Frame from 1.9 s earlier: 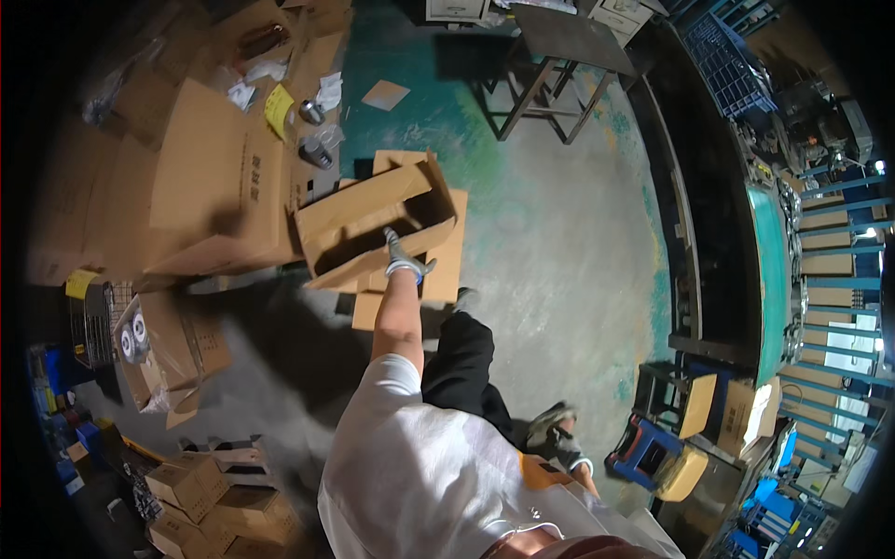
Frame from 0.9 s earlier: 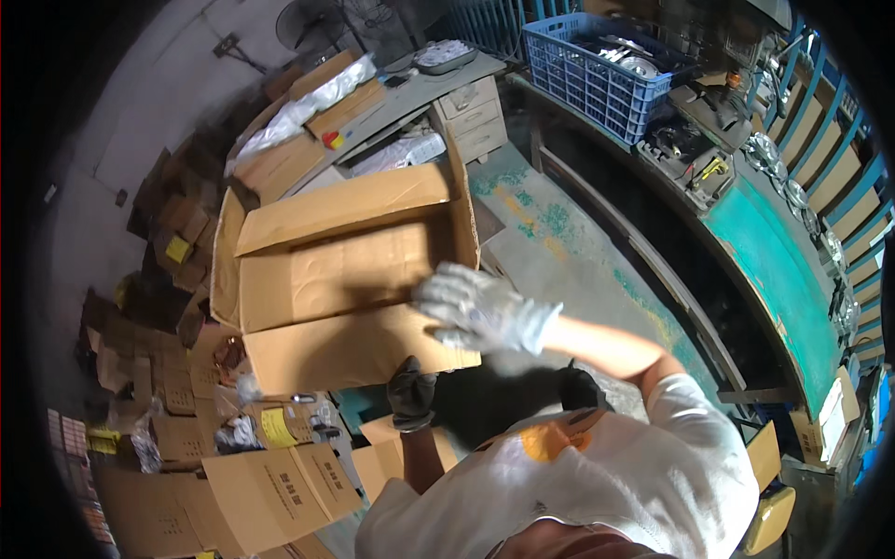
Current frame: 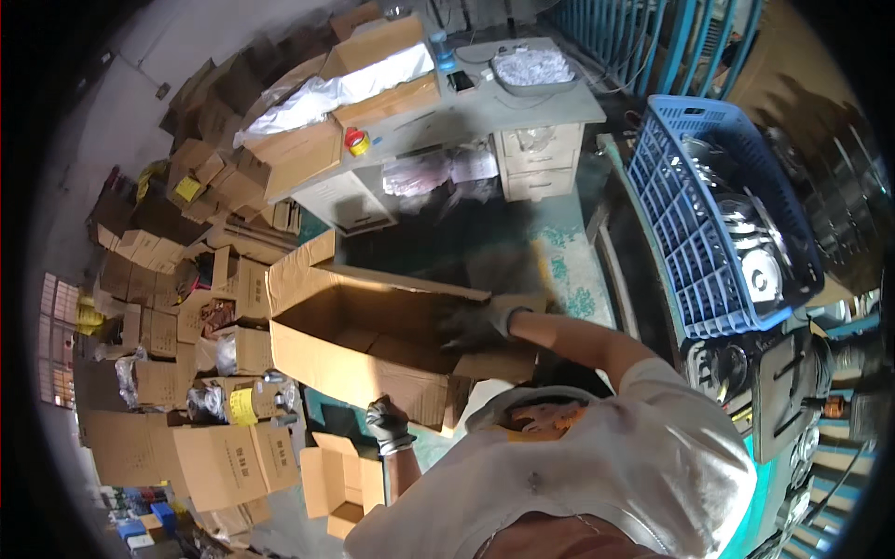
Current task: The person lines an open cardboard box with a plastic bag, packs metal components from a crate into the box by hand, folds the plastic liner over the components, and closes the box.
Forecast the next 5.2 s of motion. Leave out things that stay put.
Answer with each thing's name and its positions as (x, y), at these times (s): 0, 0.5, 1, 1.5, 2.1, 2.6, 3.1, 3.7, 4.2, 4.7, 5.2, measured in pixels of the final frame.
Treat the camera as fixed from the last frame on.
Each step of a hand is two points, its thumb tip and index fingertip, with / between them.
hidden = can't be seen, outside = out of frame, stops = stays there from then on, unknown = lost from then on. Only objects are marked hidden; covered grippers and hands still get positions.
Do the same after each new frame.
large open cardboard box: (392, 335) (373, 327) (368, 344) (390, 325) (322, 296) (247, 190) (327, 211) (348, 236) (330, 267) (369, 292) (361, 292)
left hand: (388, 401)/(391, 403) (401, 417)/(395, 409) (407, 351)/(411, 385) (374, 442)/(370, 446) (433, 377)/(450, 413) (530, 323)/(538, 351) (527, 306)/(531, 331) (525, 307)/(530, 332) (359, 190)/(328, 188) (454, 273)/(433, 295) (428, 250)/(420, 277)
right hand: (446, 353)/(437, 335) (413, 289)/(394, 248) (361, 272)/(343, 279) (362, 263)/(341, 274) (348, 253)/(348, 249) (311, 151)/(284, 152) (319, 170)/(298, 185) (308, 186)/(298, 206) (380, 220)/(378, 216) (337, 274)/(312, 286) (305, 159)/(289, 158)

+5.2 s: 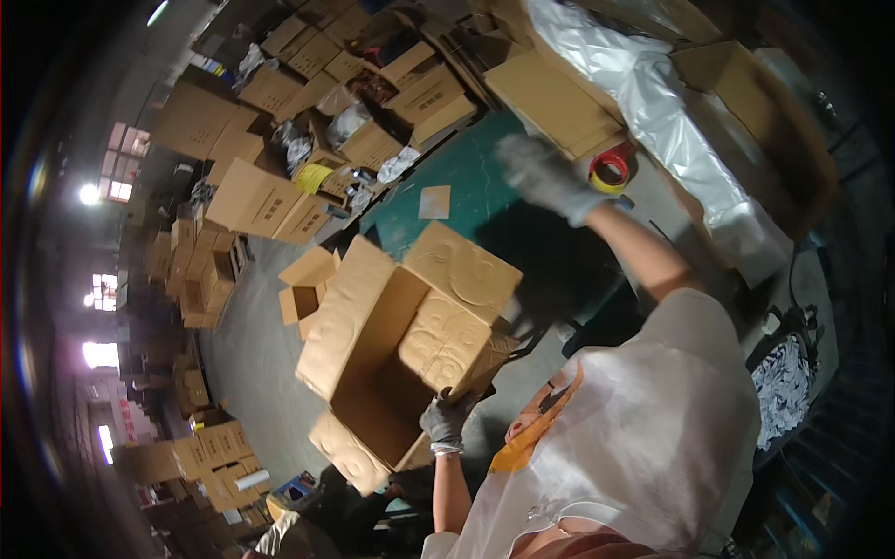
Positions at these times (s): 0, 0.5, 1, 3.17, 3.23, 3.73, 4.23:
large open cardboard box: (403, 352) (413, 353) (412, 360) (418, 368) stops
clear plastic liner bag: hidden hidden hidden (299, 313) (301, 366) (332, 382) (336, 426)
crumpled translucent plastic bag: hidden hidden hidden (810, 128) (744, 99) (790, 144) hidden
left hand: (475, 395)/(450, 391) (488, 361)/(449, 347) (477, 391)/(443, 378) (283, 412)/(275, 395) (288, 403)/(280, 386) (374, 390)/(353, 382) (380, 422)/(336, 422)
right hand: (518, 178)/(503, 153) (684, 135)/(708, 120) (725, 72)/(706, 68) (765, 111)/(765, 103) (729, 130)/(733, 121) (742, 92)/(754, 78) (484, 316)/(446, 265)

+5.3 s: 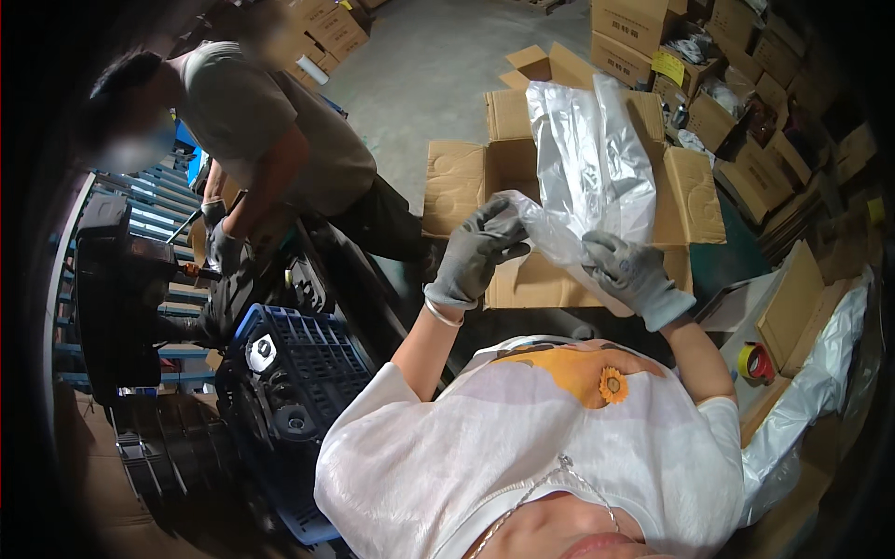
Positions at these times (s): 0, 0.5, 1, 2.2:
clear plastic liner bag: (587, 175) (585, 181) (584, 187) (651, 141)
left hand: (509, 220)/(513, 200) (477, 217)/(528, 242) (497, 229)/(483, 201) (405, 150)/(367, 102)
right hand: (591, 267)/(589, 246) (585, 248)/(581, 226) (571, 274)/(561, 252) (834, 172)/(838, 153)

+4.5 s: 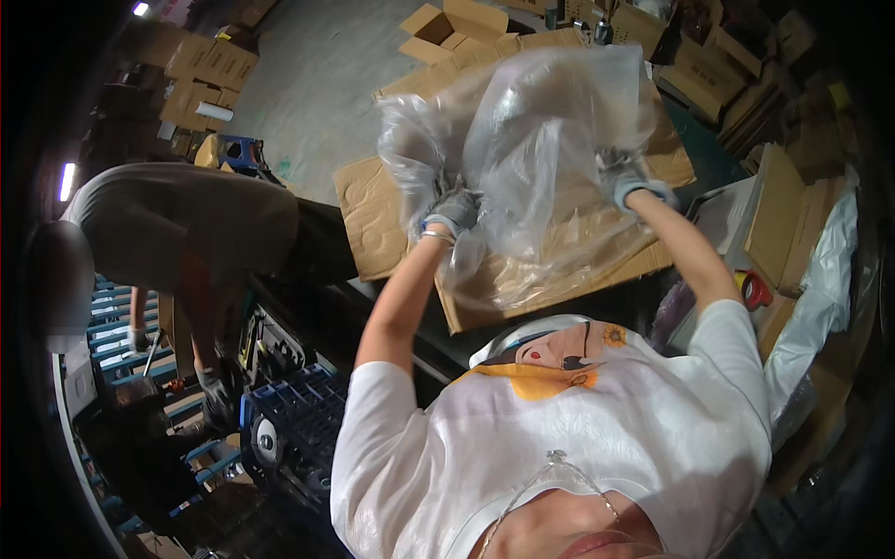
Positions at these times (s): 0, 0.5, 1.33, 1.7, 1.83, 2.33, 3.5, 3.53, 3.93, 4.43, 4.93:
large open cardboard box: (515, 182) (515, 182) (515, 182) (497, 192) (501, 187) (501, 187) (501, 187) (501, 187) (501, 187) (519, 196) (512, 188)
clear plastic liner bag: (520, 165) (492, 177) (497, 203) (498, 208) (491, 217) (507, 221) (507, 207) (507, 207) (511, 198) (523, 194) (511, 183)
left hand: (451, 213)/(456, 206) (340, 185)/(323, 172) (460, 289)/(462, 243) (472, 312)/(478, 277) (430, 251)/(411, 214) (349, 226)/(333, 223) (338, 216)/(333, 212) (336, 222)/(331, 218) (331, 209)/(326, 202) (399, 220)/(403, 224) (411, 230)/(418, 227)
right hand: (590, 160)/(584, 141) (606, 95)/(601, 88) (597, 230)/(579, 195) (605, 250)/(586, 230) (592, 202)/(577, 170) (641, 108)/(639, 90) (635, 94)/(628, 80) (642, 92)/(636, 80) (648, 96)/(633, 91) (409, 60)/(409, 52) (383, 104)/(379, 100)

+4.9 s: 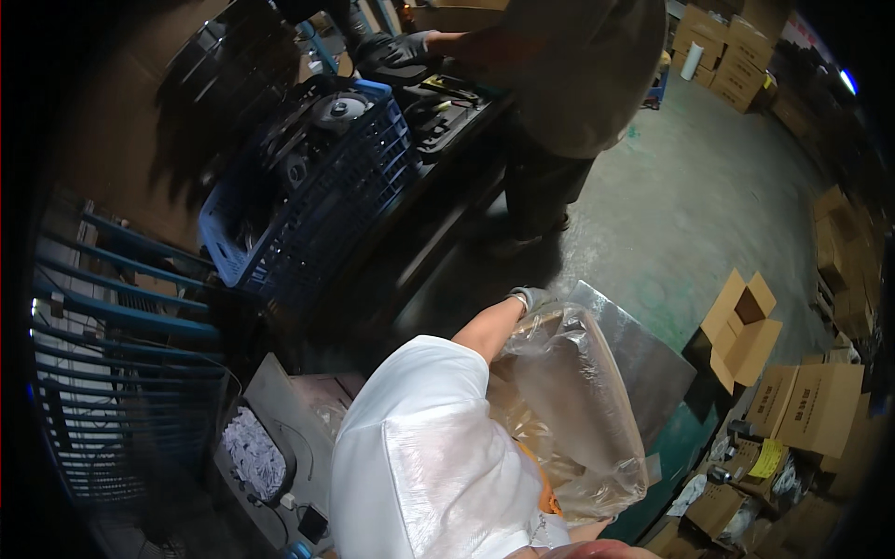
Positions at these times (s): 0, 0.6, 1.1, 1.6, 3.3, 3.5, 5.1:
large open cardboard box: (566, 412) (560, 403) (576, 396) (546, 397) (550, 386) stops
clear plastic liner bag: (571, 412) (563, 403) (583, 395) (547, 397) (562, 380) stops
small metal table: (643, 363) (643, 363) (643, 363) (643, 363) (419, 358) (428, 371) (451, 361)
left hand: (556, 310)/(556, 315) (551, 296)/(541, 295) (582, 277)/(579, 274) (489, 314)/(490, 312) (429, 328)/(442, 329) (444, 327)/(455, 343) (449, 358)/(460, 360)
right hand: (678, 320)/(683, 314) (654, 329)/(655, 321) (686, 349)/(684, 341) (669, 412)/(662, 405) (596, 490)/(595, 489) (606, 511)/(616, 512) (477, 377)/(482, 372)

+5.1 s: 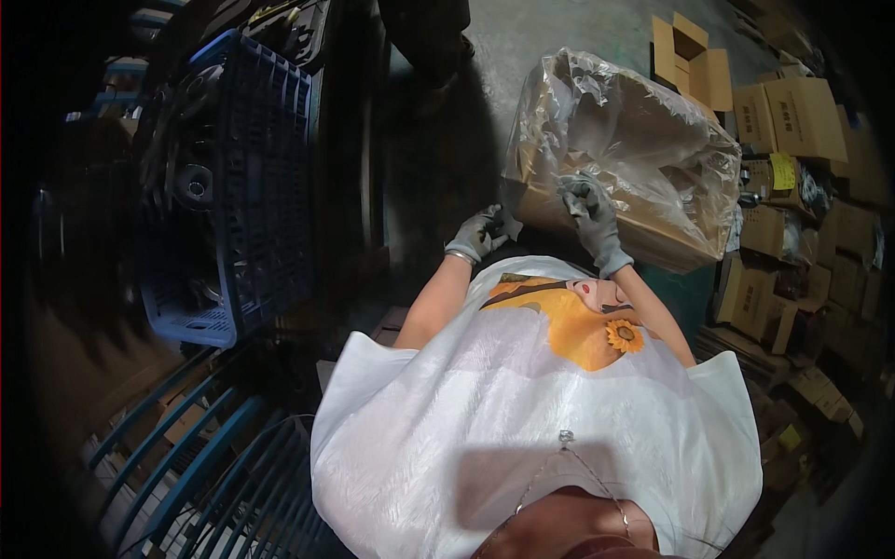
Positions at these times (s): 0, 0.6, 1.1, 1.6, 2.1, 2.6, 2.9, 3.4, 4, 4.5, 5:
large open cardboard box: (625, 161) (628, 155) (597, 154) (654, 133) (662, 118) (436, 51) stops
clear plastic liner bag: (629, 151) (629, 151) (605, 139) (659, 124) (664, 113) (460, 42) stops
small metal table: (512, 210) (509, 220) hidden hidden hidden hidden (495, 132) stops
stack of round metal covers: hidden hidden hidden hidden hidden (157, 179) (158, 180) (145, 180) (180, 164) (216, 202) (209, 206)
left hand: (496, 214)/(506, 207) (489, 194)/(489, 195) (548, 179)/(543, 177) (584, 200)/(574, 178) (516, 137)/(500, 104) (119, 228)/(135, 200) (136, 201)/(150, 179) (116, 216)/(128, 178) (197, 199)/(185, 175) (196, 229)/(179, 188) (210, 250)/(216, 214)
right hand: (567, 198)/(567, 189) (573, 208)/(570, 187) (651, 221)/(653, 213) (672, 203)/(664, 177) (622, 139)/(609, 110) (301, 178)/(290, 161) (163, 110)/(169, 89) (149, 135)/(141, 137) (142, 155)/(146, 113) (222, 202)/(216, 140) (239, 235)/(190, 150)

